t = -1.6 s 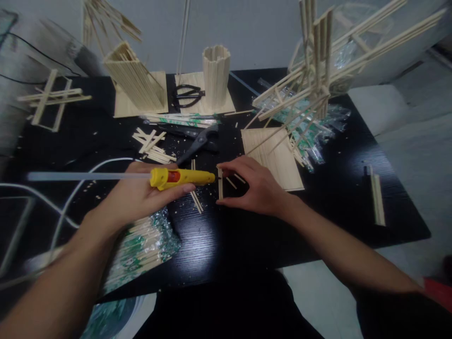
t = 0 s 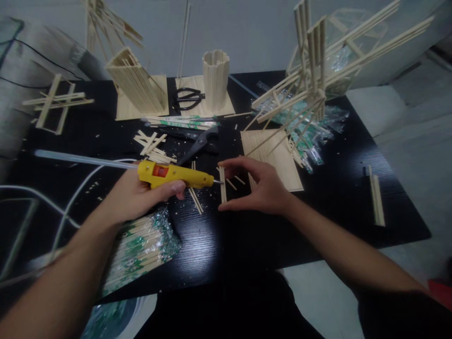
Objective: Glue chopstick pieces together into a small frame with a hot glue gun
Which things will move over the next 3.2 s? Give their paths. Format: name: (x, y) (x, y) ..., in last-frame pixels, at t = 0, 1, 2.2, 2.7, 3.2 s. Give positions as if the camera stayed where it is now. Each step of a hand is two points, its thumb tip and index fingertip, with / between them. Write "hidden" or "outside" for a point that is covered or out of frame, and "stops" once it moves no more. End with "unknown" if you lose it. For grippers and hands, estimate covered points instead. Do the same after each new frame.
yellow hot glue gun: (169, 175) (173, 182) (172, 175) (176, 187) (175, 186)
left hand: (181, 185)/(181, 193) (185, 194)/(185, 196) (184, 186)/(181, 194) (187, 201)/(185, 197) (186, 196)/(181, 191)

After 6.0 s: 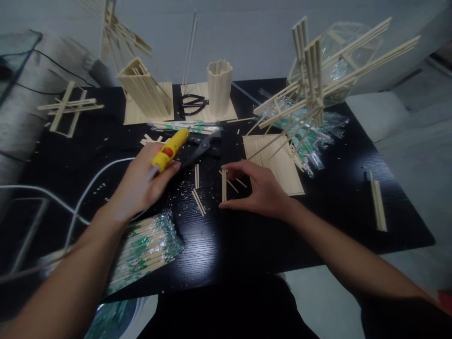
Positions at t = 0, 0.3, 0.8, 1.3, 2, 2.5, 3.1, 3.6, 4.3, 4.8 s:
glued pair of short chopstick pieces: (224, 186) (223, 184) (221, 190) (215, 195) (211, 175) (213, 174) (214, 174) (212, 177) (211, 178) (212, 183)
right hand: (221, 210)/(222, 170) (219, 209)/(221, 169) (218, 215)/(216, 173) (218, 222)/(207, 175) (224, 183)/(227, 178) (226, 183)/(230, 176) (228, 176)/(230, 179) (227, 178)/(228, 181) (225, 180)/(228, 184) (224, 184)/(226, 187)

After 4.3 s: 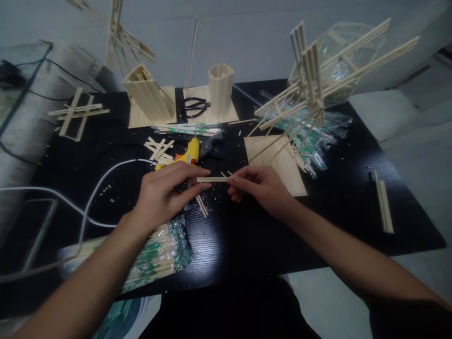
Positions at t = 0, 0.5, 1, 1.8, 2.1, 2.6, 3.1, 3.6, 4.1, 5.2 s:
glued pair of short chopstick pieces: (213, 179) (213, 184) (214, 184) (217, 189) (217, 189) (216, 188) (214, 188) (216, 184) (216, 185) (221, 183)
left hand: (207, 188)/(209, 176) (210, 192)/(215, 184) (210, 192)/(213, 183) (214, 195)/(221, 187) (215, 195)/(221, 187) (213, 194)/(219, 186) (213, 193)/(218, 184) (209, 189)/(212, 183) (208, 190)/(212, 184) (196, 175)/(205, 173)
right hand: (227, 181)/(230, 185) (225, 185)/(227, 188) (226, 185)/(225, 186) (220, 195)/(221, 190) (220, 196)/(221, 190) (220, 195)/(221, 189) (221, 193)/(221, 187) (222, 191)/(224, 185) (223, 192)/(224, 186) (223, 188)/(225, 189)

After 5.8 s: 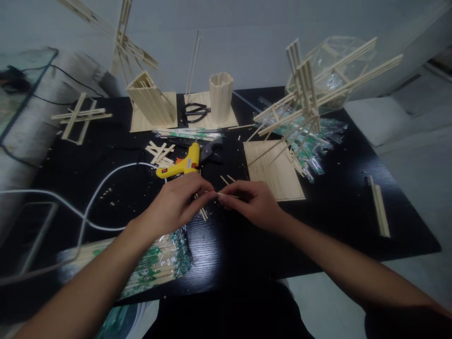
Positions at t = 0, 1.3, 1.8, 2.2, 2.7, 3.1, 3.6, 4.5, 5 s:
glued pair of short chopstick pieces: (218, 193) (217, 193) (218, 193) (217, 190) (216, 193) (215, 188) (214, 186) (162, 156) hidden
left hand: (212, 196)/(211, 195) (212, 195)/(210, 195) (214, 196)/(211, 196) (208, 190)/(206, 192) (212, 195)/(210, 195) (208, 190)/(206, 189) (201, 181)/(200, 185) (152, 157)/(157, 151) (179, 176)/(187, 156)
right hand: (219, 201)/(217, 198) (219, 198)/(216, 197) (220, 197)/(218, 199) (221, 194)/(219, 194) (220, 197)/(220, 199) (222, 192)/(223, 196) (223, 188)/(225, 193) (215, 216)/(204, 212) (212, 223)/(197, 222)

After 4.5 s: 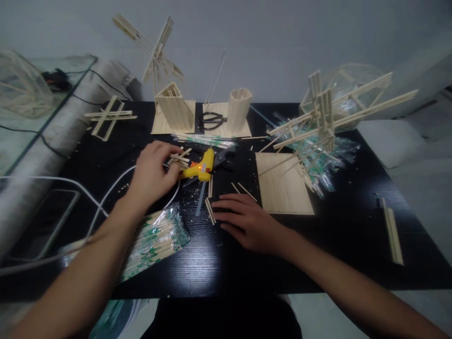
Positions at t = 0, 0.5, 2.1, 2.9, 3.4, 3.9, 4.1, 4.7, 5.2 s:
yellow hot glue gun: (202, 167) (203, 167) (184, 158) (195, 163) (203, 179) (205, 181) (206, 181) (204, 178) (202, 175)
short chopstick piece: (212, 210) (212, 210) (216, 209) (233, 191) (241, 183) (242, 183) (243, 182) (241, 186) (239, 188)
left hand: (171, 159)/(175, 153) (192, 179)/(202, 160) (198, 164)/(196, 170) (208, 168)/(204, 181) (204, 184)/(199, 196) (205, 187)/(196, 199) (206, 188)/(195, 199) (205, 182)/(192, 195) (203, 179)/(191, 193)
right hand: (224, 221)/(214, 216) (220, 227)/(206, 225) (220, 226)/(214, 210) (230, 209)/(235, 187) (238, 203)/(250, 170) (239, 203)/(250, 170) (239, 203)/(250, 170) (237, 206)/(247, 173) (236, 209)/(245, 176)

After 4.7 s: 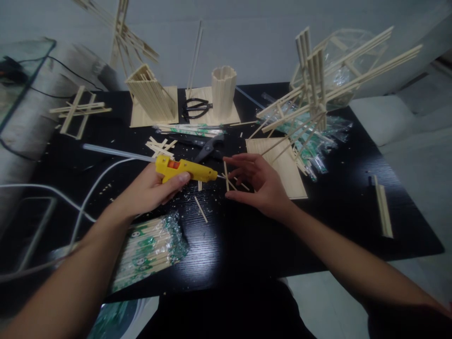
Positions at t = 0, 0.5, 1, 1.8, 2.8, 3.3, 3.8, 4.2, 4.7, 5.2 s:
yellow hot glue gun: (182, 170) (179, 168) (177, 161) (190, 154) stops
short chopstick piece: (226, 176) (224, 178) (227, 175) (224, 180) (228, 176) (223, 183) (220, 190) (219, 190) (218, 188) (222, 194)
short chopstick piece: (201, 209) (201, 209) (201, 209) (201, 209) (201, 212) (199, 229) (215, 189) (216, 190) (216, 188) (220, 194)
left hand: (190, 175)/(178, 190) (188, 172)/(177, 188) (188, 167)/(182, 174) (186, 166)/(183, 152) (205, 220)/(195, 200) (197, 264)/(208, 201) (219, 209)/(210, 176) (220, 209)/(213, 177) (219, 207)/(211, 174) (223, 215)/(216, 178)
right hand: (226, 198)/(235, 162) (225, 201)/(233, 165) (227, 198)/(238, 160) (223, 197)/(230, 168) (223, 191)/(232, 165) (222, 204)/(228, 169) (220, 210)/(224, 173) (221, 212)/(222, 175) (227, 206)/(222, 168) (222, 195)/(221, 196)

